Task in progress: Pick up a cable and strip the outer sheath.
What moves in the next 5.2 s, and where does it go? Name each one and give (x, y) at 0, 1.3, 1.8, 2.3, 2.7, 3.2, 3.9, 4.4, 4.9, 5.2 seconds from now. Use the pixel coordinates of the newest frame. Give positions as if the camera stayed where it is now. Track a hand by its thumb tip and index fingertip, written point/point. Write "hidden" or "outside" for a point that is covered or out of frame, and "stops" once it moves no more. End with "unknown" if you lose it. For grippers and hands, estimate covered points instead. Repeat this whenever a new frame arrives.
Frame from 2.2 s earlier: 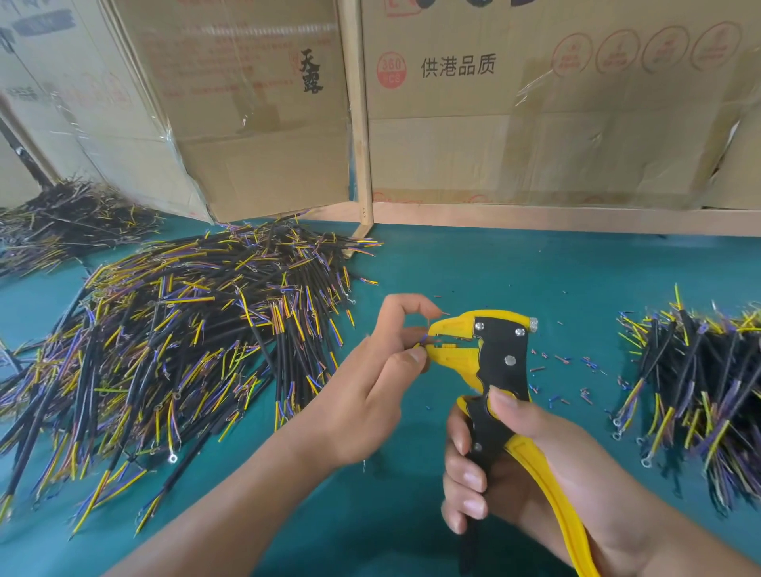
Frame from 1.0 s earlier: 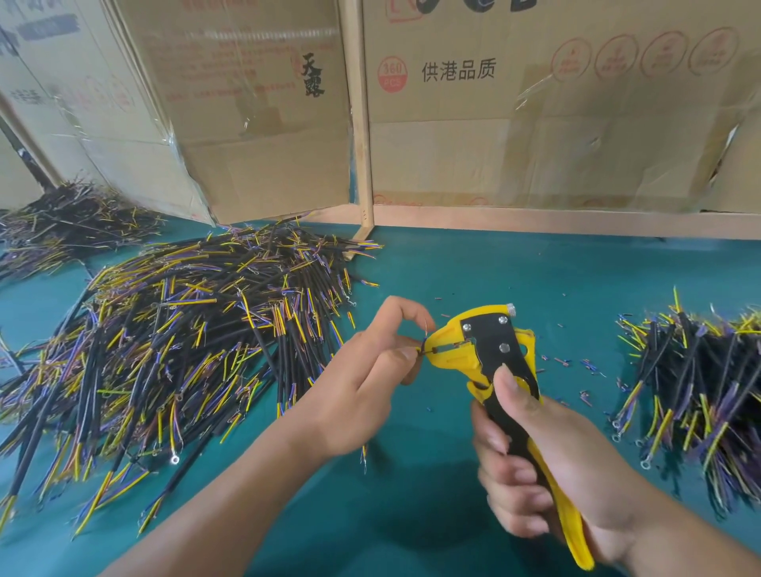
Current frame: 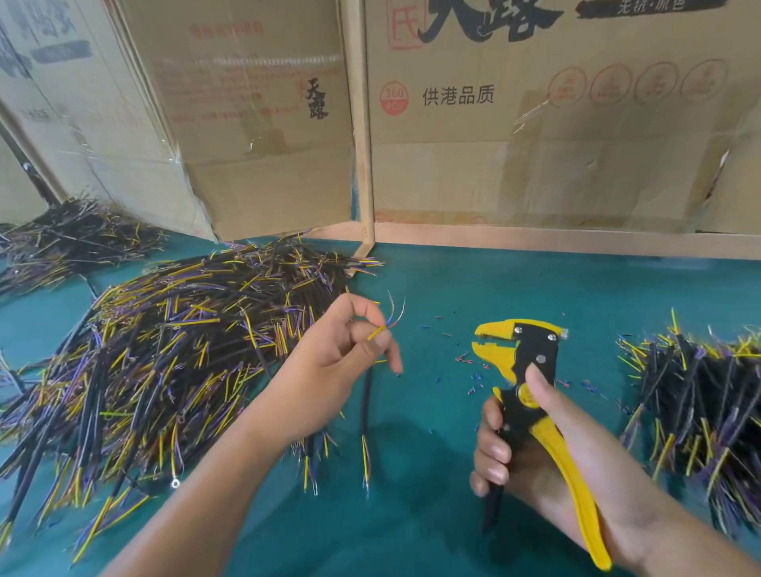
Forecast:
yellow and black wire stripper: (530, 402) (521, 407) (526, 381) (530, 406) (529, 403) (527, 403) (525, 402) (530, 395) (521, 410) (540, 399)
black cable with colored wires: (363, 351) (403, 387) hidden hidden hidden hidden hidden hidden hidden hidden
black cable with colored wires: hidden hidden hidden hidden hidden (335, 362) (345, 317) (460, 423) (474, 431) (422, 377)
left hand: (385, 330)/(382, 329) (436, 344)/(448, 367) unknown
right hand: (514, 369)/(488, 430) (507, 374)/(478, 431) (588, 513)/(567, 549) (539, 374)/(514, 424) (514, 365)/(489, 420) (512, 367)/(487, 420) (510, 369)/(482, 419) (499, 395)/(477, 409) (474, 427)/(447, 414) (502, 401)/(482, 409)

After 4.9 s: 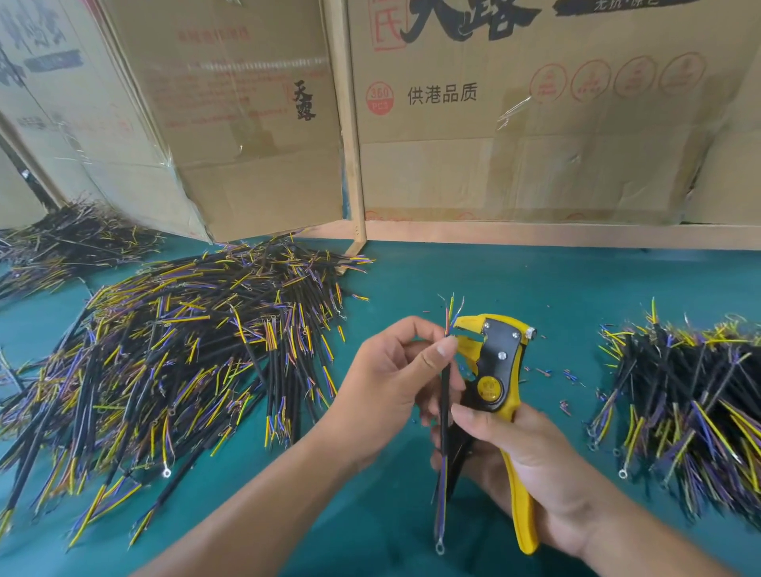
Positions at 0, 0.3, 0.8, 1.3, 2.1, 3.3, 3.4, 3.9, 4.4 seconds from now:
yellow and black wire stripper: (490, 395) (508, 385) (503, 389) (497, 392) (497, 392) (497, 407) (496, 407) (495, 410) (492, 415)
black cable with colored wires: (445, 416) (398, 366) (391, 392) (391, 395) (391, 405) (386, 398) stops
left hand: (455, 343)/(451, 352) (426, 328)/(434, 326) (430, 338)/(435, 328) (424, 336)/(441, 321) (424, 339)/(434, 333) (412, 335)/(413, 346) (413, 336)/(414, 348) stops
right hand: (444, 412)/(422, 401) (472, 387)/(454, 396) (471, 394)/(452, 409) (466, 397)/(451, 413) (466, 397)/(452, 412) (472, 425)/(460, 442) (475, 428)/(461, 441) (473, 433)/(463, 452) (469, 429)/(464, 460)

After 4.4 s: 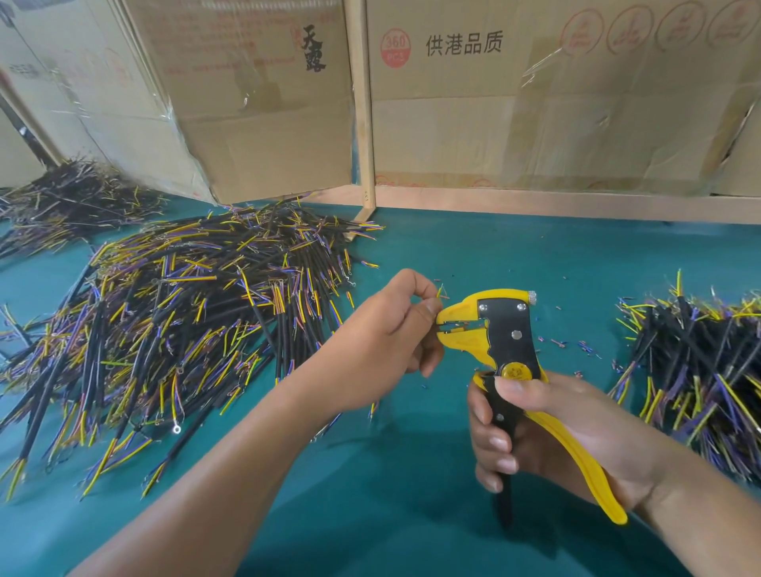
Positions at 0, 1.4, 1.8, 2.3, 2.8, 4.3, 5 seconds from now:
yellow and black wire stripper: (514, 379) (519, 373) (524, 362) (517, 362) (582, 326) (512, 370) (513, 369)
black cable with colored wires: (398, 359) (402, 356) (404, 348) (391, 339) (344, 304) (386, 342) (389, 339)
left hand: (434, 300)/(431, 318) (432, 293)/(432, 313) (432, 292)/(433, 310) (413, 282)/(421, 289) (361, 246)/(368, 259) (418, 287)/(411, 292) (420, 284)/(419, 301)
right hand: (490, 392)/(481, 424) (498, 364)/(492, 426) (514, 354)/(507, 413) (510, 362)/(500, 415) (568, 300)/(543, 351) (492, 356)/(456, 396) (495, 356)/(461, 397)

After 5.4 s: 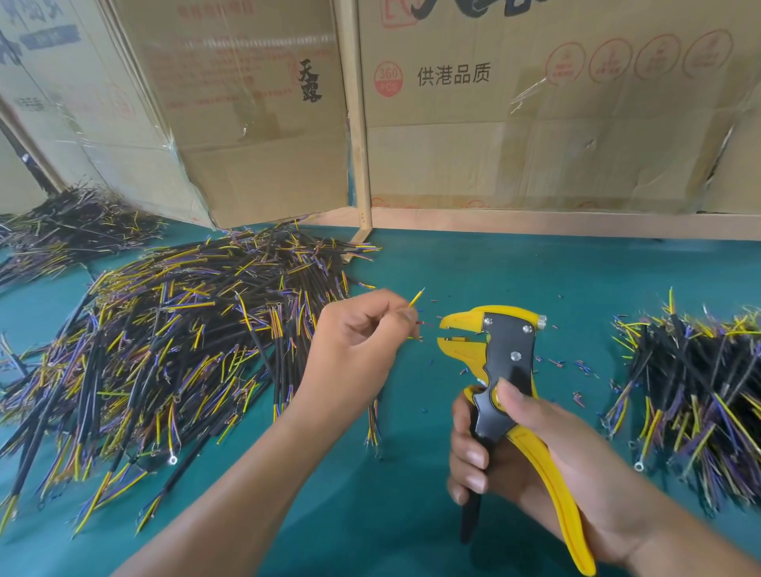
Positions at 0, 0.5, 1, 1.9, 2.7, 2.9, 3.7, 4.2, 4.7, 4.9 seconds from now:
yellow and black wire stripper: (504, 400) (502, 402) (496, 407) (515, 393) (515, 394) (518, 393) (515, 380) (531, 365) (502, 393) (499, 396)
black cable with colored wires: (383, 366) (390, 373) (394, 375) (410, 351) (410, 349) (410, 348) (389, 358) (356, 337) (369, 376) (372, 376)
left hand: (406, 310)/(409, 336) (412, 307)/(426, 346) (416, 307)/(403, 352) (431, 326)/(430, 340) (431, 324)/(429, 345) (431, 324)/(429, 344) (424, 338)/(419, 346) (379, 288)/(387, 307) (397, 286)/(408, 305) (407, 290)/(404, 319)
right hand: (488, 388)/(454, 430) (480, 387)/(447, 433) (478, 395)/(447, 445) (505, 368)/(472, 431) (499, 374)/(473, 435) (508, 367)/(484, 439) (505, 371)/(501, 434) (511, 355)/(477, 392) (475, 397)/(456, 423) (471, 409)/(454, 432)

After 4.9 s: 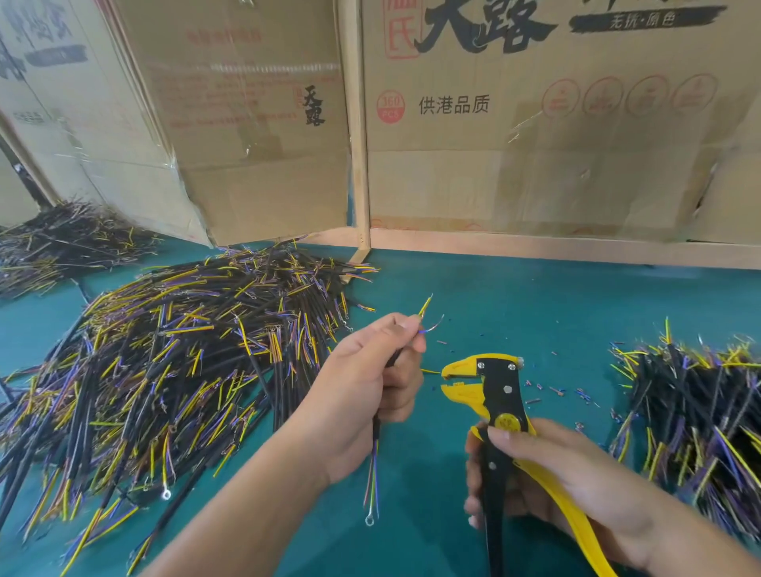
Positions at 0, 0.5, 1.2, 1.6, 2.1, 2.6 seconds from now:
yellow and black wire stripper: (507, 431) (508, 431) (505, 433) (493, 451) (485, 485) (485, 485)
black cable with colored wires: (379, 410) (390, 384) (391, 392) (405, 405) (456, 427) (542, 401)
left hand: (415, 322)/(413, 352) (410, 316)/(437, 352) (419, 325)/(429, 328) (413, 323)/(420, 325) (442, 347)/(456, 350) (436, 349)/(449, 339)
right hand: (481, 447)/(461, 468) (481, 447)/(460, 466) (479, 454)/(463, 471) (454, 453)/(478, 492) (470, 444)/(530, 476) (527, 395)/(535, 423)

